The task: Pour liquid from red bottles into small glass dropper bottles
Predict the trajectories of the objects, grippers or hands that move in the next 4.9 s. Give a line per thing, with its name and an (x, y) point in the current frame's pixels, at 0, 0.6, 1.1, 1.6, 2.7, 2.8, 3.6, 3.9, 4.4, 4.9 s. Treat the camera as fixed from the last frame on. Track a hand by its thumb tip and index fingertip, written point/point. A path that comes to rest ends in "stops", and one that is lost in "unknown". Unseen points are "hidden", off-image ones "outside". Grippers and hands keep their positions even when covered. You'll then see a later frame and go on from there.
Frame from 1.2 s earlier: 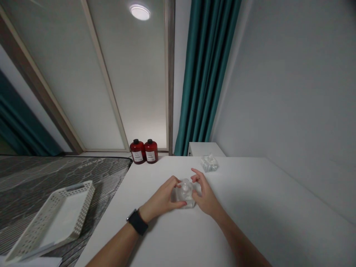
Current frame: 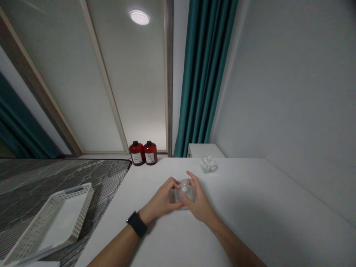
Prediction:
white pump cap with tube: (185, 188) (185, 187) (185, 187) (185, 187) (198, 177) (199, 177) (201, 176) (202, 176) (216, 170) (223, 176)
right hand: (183, 195)/(187, 173) (186, 194)/(187, 173) (184, 193)/(189, 172) (184, 194)/(188, 172) (195, 182)/(201, 168) (196, 181)/(201, 167) (199, 179)/(204, 166) (198, 180)/(204, 166) (214, 170)/(220, 160) (219, 173)/(223, 168)

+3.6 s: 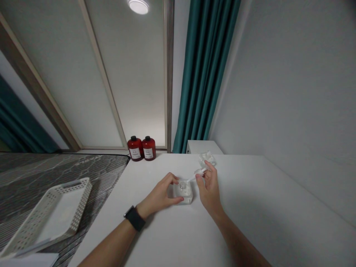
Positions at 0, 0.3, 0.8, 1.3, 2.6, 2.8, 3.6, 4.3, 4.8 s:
clear square bottle: (182, 192) (183, 192) (184, 191) (185, 190) (184, 191) (183, 190) (202, 176) stops
white pump cap with tube: (200, 172) (201, 172) (215, 166) (221, 172) (216, 168) stops
left hand: (182, 198)/(177, 187) (182, 198)/(177, 187) (181, 196)/(177, 187) (180, 195)/(177, 186) (182, 198)/(178, 186) (182, 198)/(178, 187) (181, 193)/(181, 180) (180, 192)/(181, 189) (165, 174)/(166, 173)
right hand: (197, 175)/(203, 162) (197, 175)/(203, 162) (213, 166)/(219, 156) (217, 169)/(221, 165) (187, 193)/(184, 175) (186, 201)/(183, 175) (203, 181)/(205, 163) (205, 175)/(203, 165) (185, 192)/(177, 188)

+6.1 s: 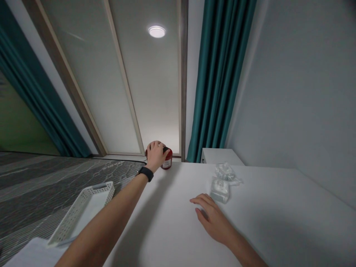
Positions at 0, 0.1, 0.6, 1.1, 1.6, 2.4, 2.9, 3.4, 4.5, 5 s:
red bottle with white label: (167, 158) (169, 160) (187, 194) (191, 194) (195, 196) (193, 197) stops
black screw cap: (165, 149) (167, 150) (184, 176) (192, 184) (206, 195) (206, 198) (206, 198) (206, 199) (207, 197) (209, 196)
left hand: (168, 150)/(166, 148) (170, 151)/(167, 150) (188, 177)/(186, 176) (200, 210)/(186, 178) (191, 206)/(198, 185) (198, 209)/(198, 186) (198, 208)/(199, 186) (198, 209)/(199, 186) (197, 209)/(197, 185) (196, 208)/(196, 184)
right hand: (198, 209)/(189, 204) (199, 209)/(189, 204) (200, 203)/(198, 186) (205, 198)/(204, 182) (209, 195)/(204, 191) (207, 203)/(201, 199) (208, 204)/(205, 204) (207, 202)/(202, 200) (206, 200)/(201, 194) (207, 199)/(202, 193)

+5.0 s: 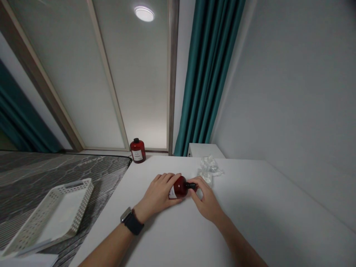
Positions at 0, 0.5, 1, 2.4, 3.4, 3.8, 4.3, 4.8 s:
clear square bottle: (205, 177) (205, 177) (205, 177) (207, 180) (201, 181) (197, 185) (197, 187) (189, 189)
red bottle with white label: (177, 188) (176, 184) (172, 180) (172, 179) (172, 181) (173, 187) (172, 183) (167, 185)
black screw cap: (194, 186) (204, 178) (218, 178) hidden (217, 183) stops
left hand: (181, 199)/(182, 176) (178, 194)/(177, 171) (175, 187)/(171, 167) (176, 186)/(172, 167) (175, 189)/(171, 169) (177, 194)/(172, 172) (178, 191)/(173, 168) (170, 194)/(170, 171)
right hand: (192, 189)/(188, 184) (204, 181)/(205, 181) (217, 179)/(214, 173) (200, 182)/(206, 168) (193, 187)/(201, 174) (187, 195)/(197, 173) (187, 194)/(199, 171) (184, 199)/(196, 171)

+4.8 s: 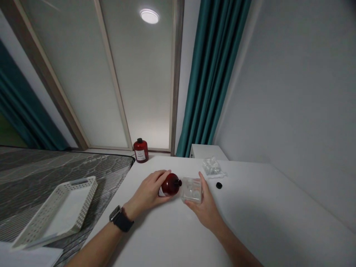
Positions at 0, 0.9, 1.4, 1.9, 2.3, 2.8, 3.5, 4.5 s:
red bottle with white label: (169, 185) (170, 191) stops
left hand: (172, 194)/(173, 171) (173, 201)/(175, 178) (173, 202)/(174, 178) (174, 202)/(173, 177) stops
right hand: (186, 200)/(199, 173) (187, 202)/(195, 173) (187, 203)/(194, 174) (188, 200)/(194, 176) (189, 200)/(194, 175) (190, 201)/(193, 175) (190, 200)/(191, 173) (190, 200)/(190, 171)

